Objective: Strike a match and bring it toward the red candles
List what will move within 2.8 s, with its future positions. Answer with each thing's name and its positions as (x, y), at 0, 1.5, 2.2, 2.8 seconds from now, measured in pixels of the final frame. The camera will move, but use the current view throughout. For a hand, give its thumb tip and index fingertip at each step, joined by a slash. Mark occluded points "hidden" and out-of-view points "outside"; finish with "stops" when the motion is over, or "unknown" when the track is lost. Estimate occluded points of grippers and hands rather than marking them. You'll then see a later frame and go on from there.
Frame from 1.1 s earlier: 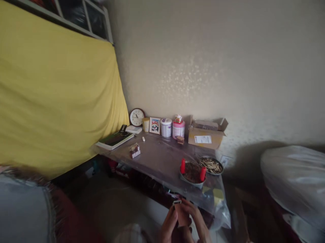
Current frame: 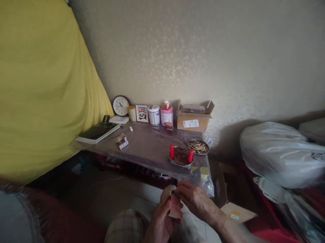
left hand: (170, 199)/(176, 197) (171, 202)/(176, 195) (168, 201)/(169, 189) (167, 201)/(169, 189)

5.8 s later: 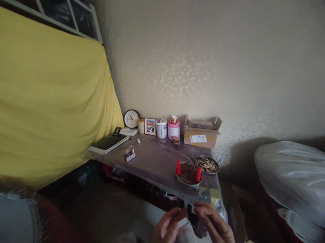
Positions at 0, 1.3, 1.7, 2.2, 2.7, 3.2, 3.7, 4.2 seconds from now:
small brown matchbox: (182, 218) (183, 214) (183, 213) (184, 211) (191, 211) (195, 217) (205, 225) (202, 231)
wooden matchstick: (191, 205) (190, 212) (190, 211) (192, 209) (199, 216) (226, 193) (233, 188) (223, 183)
left hand: (175, 220)/(177, 211) (180, 217)/(180, 209) (180, 216)/(180, 209) (181, 214)/(181, 209) (187, 212)/(186, 208) (192, 218)/(189, 215) (198, 226)/(196, 220) (196, 231)/(193, 226)
right hand: (201, 217)/(197, 213) (199, 225)/(193, 216) (199, 224)/(193, 220) (200, 220)/(196, 218) (208, 224)/(202, 219) (234, 200)/(230, 199) (239, 194)/(235, 192) (230, 187)/(227, 186)

